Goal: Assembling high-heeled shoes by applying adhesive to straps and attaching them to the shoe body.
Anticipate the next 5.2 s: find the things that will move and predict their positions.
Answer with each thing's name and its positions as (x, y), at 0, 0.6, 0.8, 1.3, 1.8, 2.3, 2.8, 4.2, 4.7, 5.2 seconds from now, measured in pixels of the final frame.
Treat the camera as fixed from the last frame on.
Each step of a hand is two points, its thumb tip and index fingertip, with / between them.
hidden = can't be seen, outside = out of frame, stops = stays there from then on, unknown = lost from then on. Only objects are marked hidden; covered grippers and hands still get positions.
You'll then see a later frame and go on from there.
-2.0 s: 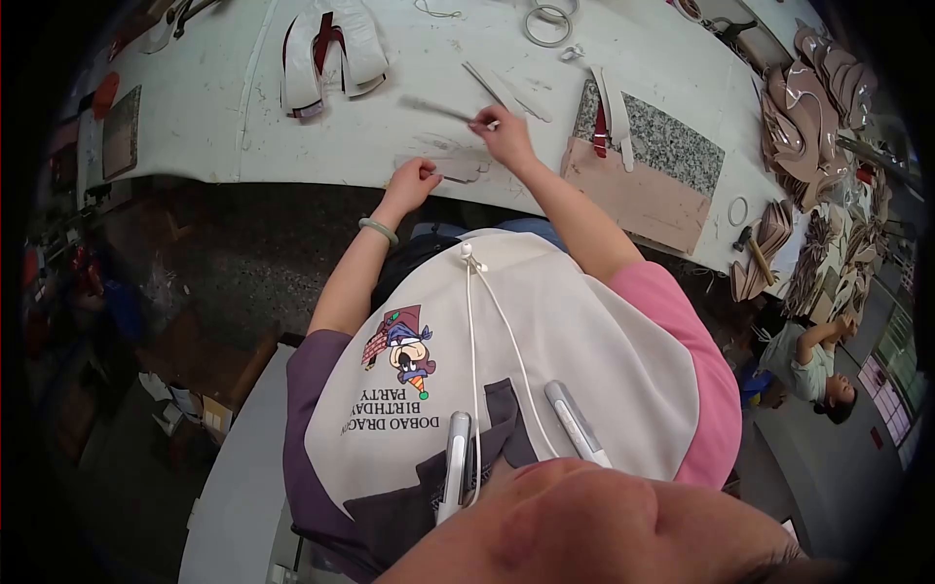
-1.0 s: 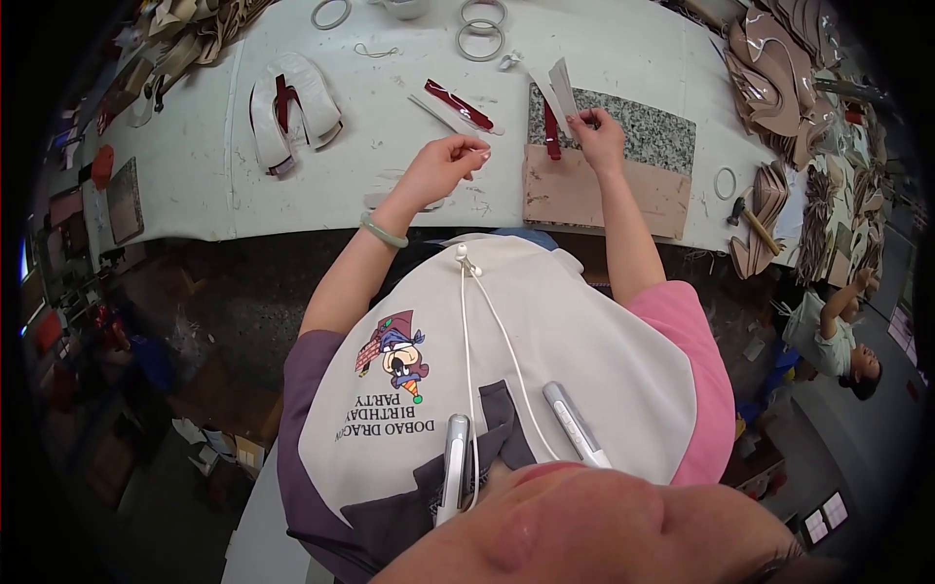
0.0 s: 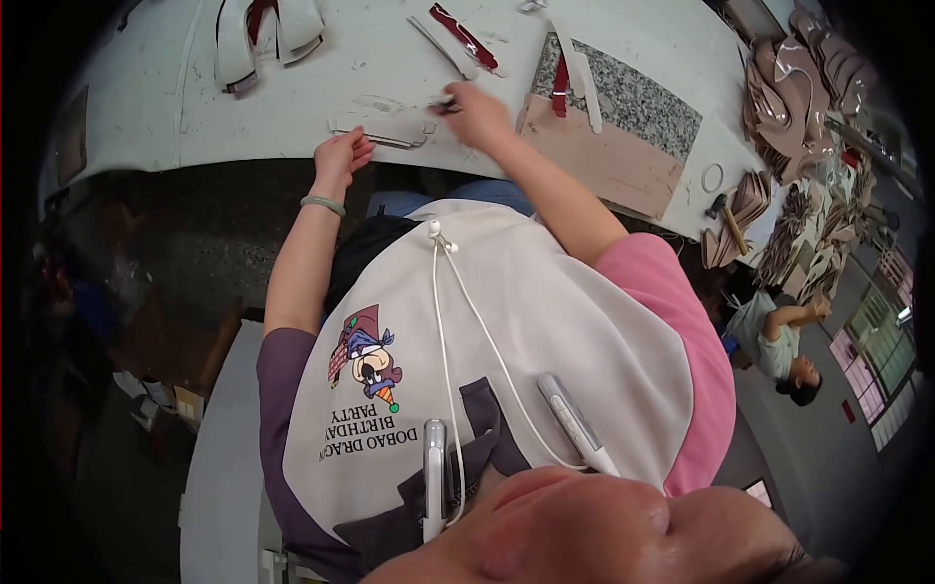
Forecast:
black thread snips: (446, 105) (586, 75) (556, 93) (608, 106) (591, 124) (561, 170) (553, 156) (562, 77) (567, 89) (525, 134)
white shoe strap: (567, 55) (569, 47) (525, 82) (371, 126) hidden hidden hidden hidden hidden hidden
white shoe strap: (590, 96) (590, 96) (590, 96) (595, 78) (547, 96) (520, 158) (507, 169) (361, 132) (386, 140) hidden
burgundy strap with pale backing: (561, 85) (561, 85) (561, 85) (561, 85) (561, 85) (561, 85) (561, 85) (560, 57) (525, 67) (470, 87)
left hand: (358, 127)/(360, 134) (416, 79)/(415, 78) (495, 75)/(495, 77) (343, 120)/(344, 125) (391, 112)/(399, 113) (483, 126)/(497, 103) (486, 148)/(491, 115) (353, 120)/(345, 124) (374, 97)/(365, 83) (469, 99)/(474, 88)
right hand: (437, 109)/(449, 93) (572, 73)/(582, 74) (529, 95)/(534, 91) (590, 103)/(601, 102) (554, 124)/(553, 115) (511, 175)/(509, 154) (505, 164)/(499, 159) (539, 76)/(556, 68) (553, 91)/(565, 87) (492, 134)/(489, 132)

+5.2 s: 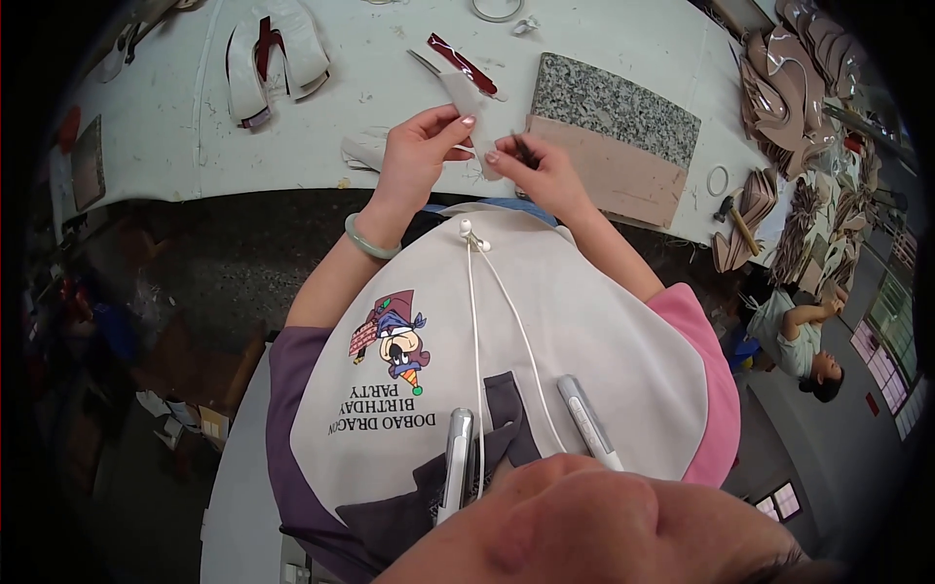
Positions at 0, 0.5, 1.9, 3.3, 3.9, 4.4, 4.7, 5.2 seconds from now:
black thread snips: (524, 152) (477, 71) (517, 62) hidden (482, 84) hidden hidden hidden
bunch of pale shoe straps: (365, 150) (365, 150) (365, 150) (365, 150) (365, 150) (365, 150) (398, 166) (405, 173)
small bunch of white shoe straps: (428, 66) (428, 66) (428, 66) (428, 66) (428, 66) (476, 53) (459, 56) (532, 61)
burgundy strap with pale backing: (463, 64) (458, 55) (495, 52) (369, 164) (409, 154) hidden hidden hidden
burgundy strap with pale backing: (470, 114) (400, 163) hidden hidden hidden hidden hidden hidden
left hand: (471, 125)/(474, 115) (382, 150)/(387, 139) (427, 105)/(435, 89) (371, 156)/(381, 157) (381, 151)/(389, 145) (394, 153)/(396, 135) (410, 162)/(419, 133) (394, 182)/(396, 163)
right hand: (495, 155)/(492, 154) (459, 78)/(470, 81) (508, 65)/(518, 64) (409, 185)/(392, 172) (462, 89)/(467, 89) (499, 62)/(518, 57) (481, 76)/(495, 67) (550, 93)/(558, 76)

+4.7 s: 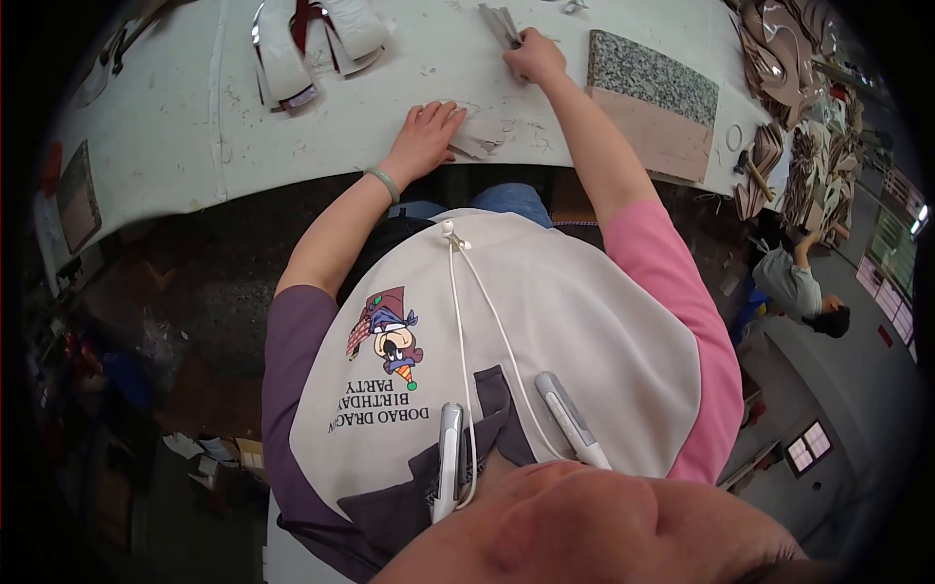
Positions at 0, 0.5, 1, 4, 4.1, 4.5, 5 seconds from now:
bunch of pale shoe straps: (470, 142) (477, 144) (637, 40) hidden hidden hidden hidden
small bunch of white shoe straps: (503, 32) (594, 36) outside hidden hidden hidden hidden
left hand: (448, 144)/(457, 113) (428, 167)/(429, 148) (497, 100)/(494, 85) (627, 415)/(625, 410) (621, 423)/(619, 419) (570, 503)/(567, 502) outside
right hand: (511, 54)/(520, 45) (586, 68)/(588, 52) (633, 19)/(628, 7) (485, 392)/(475, 387) (489, 393)/(480, 388) (498, 419)/(494, 416) (460, 461)/(460, 457)

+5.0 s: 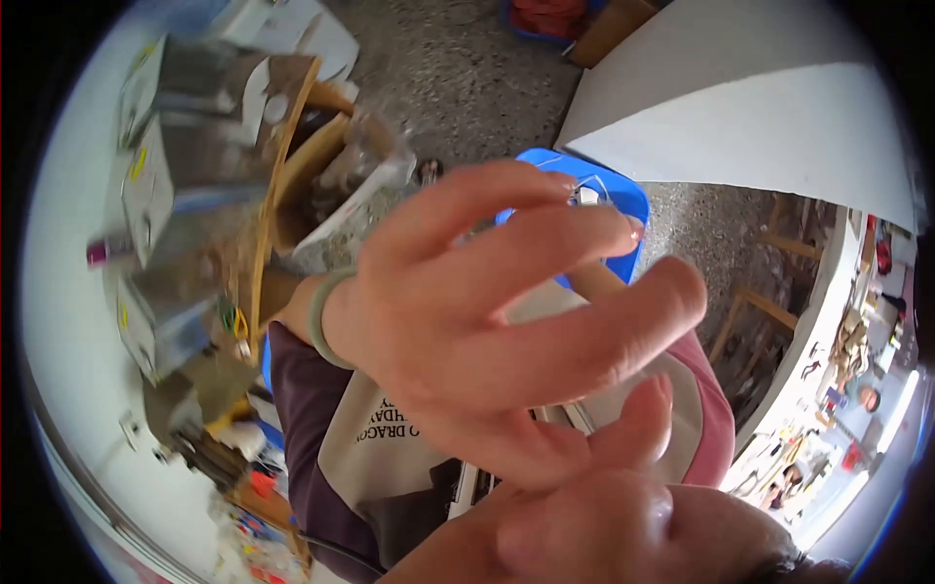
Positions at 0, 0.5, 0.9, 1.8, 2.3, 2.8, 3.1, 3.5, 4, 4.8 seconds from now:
stack of orange U-shaped shoe pieces: hidden (579, 4) (579, 4) (577, 17) outside outside (554, 129) (592, 304) (691, 431) (780, 388)
left hand: (664, 359)/(697, 361) outside outside outside outside outside (554, 159)/(541, 170) (603, 298)/(590, 311) (699, 395)/(694, 410) (790, 381)/(788, 386)
right hand: (519, 226)/(518, 227) (540, 88)/(535, 91) (554, 17)/(553, 22) (578, 16)/(586, 20) outside outside (518, 82)/(512, 89) (507, 245)/(502, 251) (575, 417)/(571, 421) (647, 462)/(650, 460)

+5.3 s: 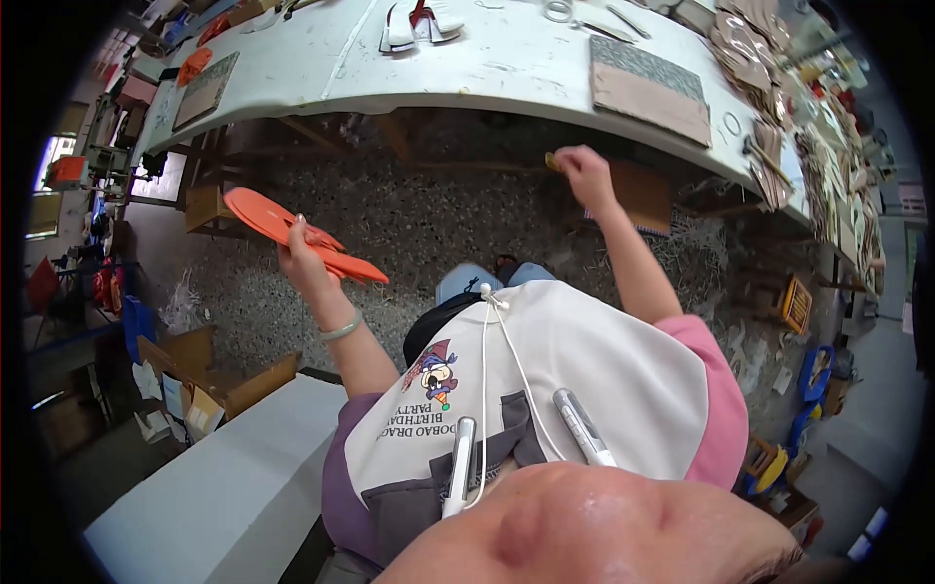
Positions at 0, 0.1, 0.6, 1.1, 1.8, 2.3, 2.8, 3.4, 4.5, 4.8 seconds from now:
stack of white and burgundy U-shaped shoe uppers: (419, 20) (419, 20) (419, 20) (419, 20) (419, 20) (419, 20) (419, 20) (402, 38) (569, 19) (571, 12)
stack of orange U-shaped shoe pieces: (295, 232) (278, 198) (298, 47) (308, 49) (354, 19) (416, 0) (414, 11) (331, 107) (413, 29) (413, 29)
yellow rubber band: (554, 161) (548, 137) (525, 55) stops
long burgundy strap with pale backing: (418, 15) (418, 15) (418, 15) outside (599, 27) hidden hidden hidden hidden hidden
left hand: (298, 227)/(301, 226) (287, 190)/(290, 192) (320, 52)/(295, 53) (328, 48)/(307, 48) (370, 19)/(352, 18) (430, 4)/(403, 1) (439, 22)/(406, 16) (362, 102)/(326, 115) (545, 6)/(572, 21) (576, 30)/(576, 21)
right hand: (564, 165)/(560, 160) (554, 106)/(553, 102) (440, 41)/(444, 47) outside (611, 39)/(611, 38) (632, 38)/(635, 38) (463, 26)/(472, 24) (419, 43)/(433, 40) (593, 45)/(594, 36) (589, 21)/(587, 21)

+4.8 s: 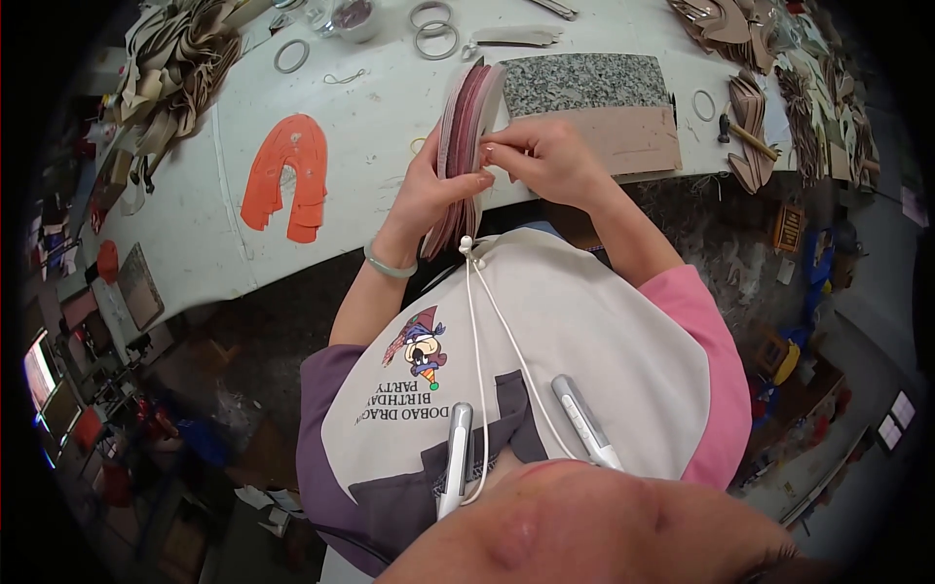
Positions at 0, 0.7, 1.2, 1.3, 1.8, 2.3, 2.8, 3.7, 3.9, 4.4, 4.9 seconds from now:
stack of white and burgundy U-shaped shoe uppers: (466, 139) (464, 135) (406, 127) (407, 133) (369, 172) (371, 149) stops
black thread snips: (723, 128) (723, 128) (723, 128) (723, 128) (723, 128) (723, 128) (723, 128) (721, 124) (699, 148) (671, 146) (664, 137)
long burgundy strap with pale backing: hidden hidden outside outside outside outside (663, 124) (755, 143) (750, 139) (717, 144) (695, 116)
left hand: (484, 183)/(477, 131) (428, 161)/(464, 148) (387, 140)/(422, 125) (376, 150)/(420, 129) (319, 167)/(337, 166) (347, 123)/(332, 110) (592, 73)/(599, 71) (657, 141)/(659, 137) (655, 142)/(653, 137) (651, 149)/(653, 146) (635, 139)/(638, 138)
right hand: (500, 154)/(496, 152) (545, 128)/(537, 128) (617, 238)/(621, 229) (574, 184)/(584, 154) (479, 62)/(480, 53) outside (618, 133)/(611, 128) (714, 133)/(711, 117) (691, 153)/(690, 136) (666, 157)/(670, 140) (661, 150)/(664, 131)

